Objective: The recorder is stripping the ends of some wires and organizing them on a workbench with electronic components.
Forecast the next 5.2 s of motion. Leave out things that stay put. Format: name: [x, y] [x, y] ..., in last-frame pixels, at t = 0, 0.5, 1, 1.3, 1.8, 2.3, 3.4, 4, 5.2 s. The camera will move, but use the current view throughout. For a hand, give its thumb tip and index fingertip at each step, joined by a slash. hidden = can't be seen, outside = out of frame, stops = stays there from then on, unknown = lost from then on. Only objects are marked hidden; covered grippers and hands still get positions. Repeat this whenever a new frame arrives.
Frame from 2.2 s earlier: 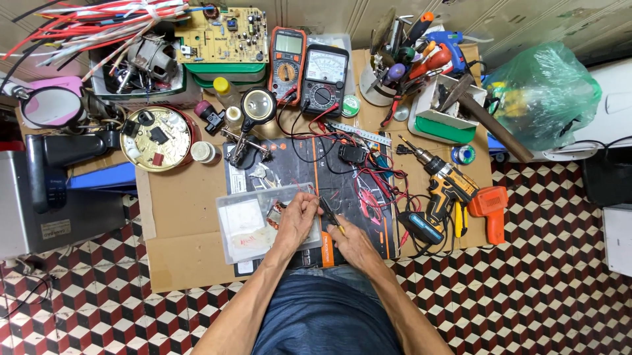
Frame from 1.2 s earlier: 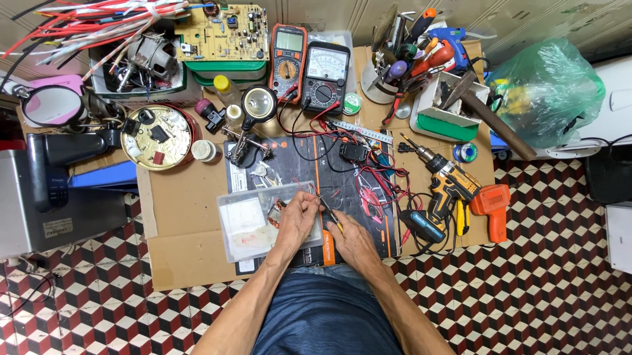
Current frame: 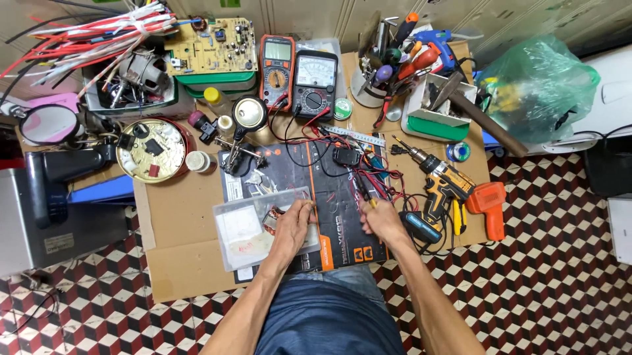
yellow-handled wire stripper: [367, 195] [356, 206] [343, 208] [337, 208] [337, 209] [341, 191] [346, 188] [391, 169] [345, 192]
copper motor coil with lead wires: [274, 220] [291, 223] [281, 219] [274, 216] [278, 218] [289, 224] [281, 220] stops
left hand: [308, 205]/[313, 203] [288, 191]/[290, 189] [312, 194]/[313, 190] [316, 196]/[319, 193] [319, 201]/[320, 197] [286, 189]/[289, 192] [321, 207]/[318, 204] [310, 217]/[314, 216] [317, 211]/[321, 209]
right hand: [361, 203]/[361, 214] [349, 214]/[343, 219] [337, 214]/[343, 201] [334, 216]/[340, 201] [332, 216]/[341, 196] [330, 202]/[330, 200] [326, 200]/[330, 191] [371, 178]/[376, 173] [332, 208]/[332, 197]

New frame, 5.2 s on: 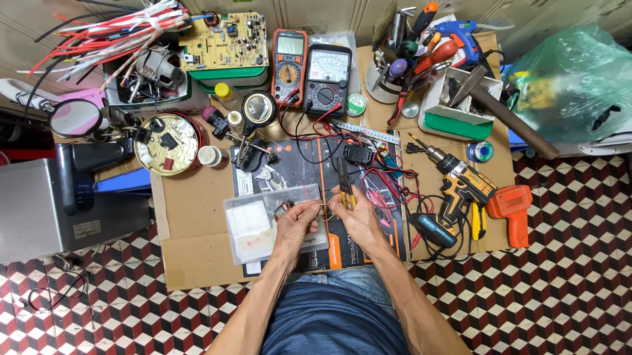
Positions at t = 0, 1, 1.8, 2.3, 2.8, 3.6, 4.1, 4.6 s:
yellow-handled wire stripper: [346, 188] [339, 211] [338, 212] [337, 214] [356, 201] [351, 212] [345, 214] [345, 215]
left hand: [317, 207]/[322, 205] [320, 201]/[323, 203] [321, 204]/[321, 204] [320, 207]/[320, 204] [317, 211]/[319, 220] [324, 200]/[327, 194] [325, 204]/[326, 206] [323, 202]/[327, 203]
right hand: [332, 204]/[333, 193] [339, 225]/[342, 229] [338, 222]/[339, 208] [336, 221]/[337, 211] [349, 207]/[344, 207] [351, 222]/[357, 205] [344, 224]/[350, 205] [341, 223]/[349, 205]

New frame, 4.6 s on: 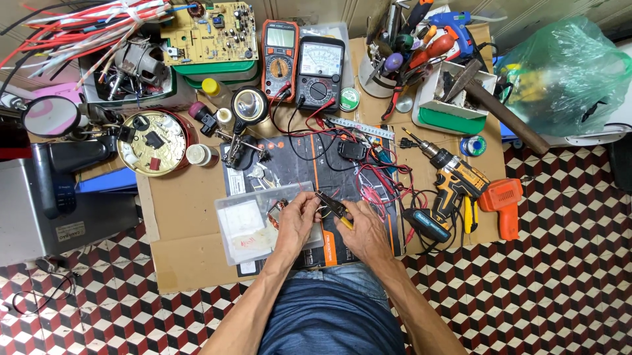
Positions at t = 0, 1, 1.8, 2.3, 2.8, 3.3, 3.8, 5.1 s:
yellow-handled wire stripper: [340, 212] [338, 211] [357, 199] [356, 196] [347, 192] [350, 191] [343, 182] [341, 218]
left hand: [317, 200]/[321, 200] [316, 198]/[319, 202] [308, 227]/[312, 216] [321, 218]/[322, 212] [318, 224]/[316, 200] [321, 209]/[317, 203] [318, 206]/[316, 210] [322, 203]/[325, 203]
right hand: [336, 220]/[344, 202] [335, 214]/[341, 216] [342, 208]/[342, 201] [339, 207]/[342, 199] [326, 198]/[332, 194] [329, 203]/[333, 194] [328, 194]/[331, 186] [336, 227]/[346, 212]

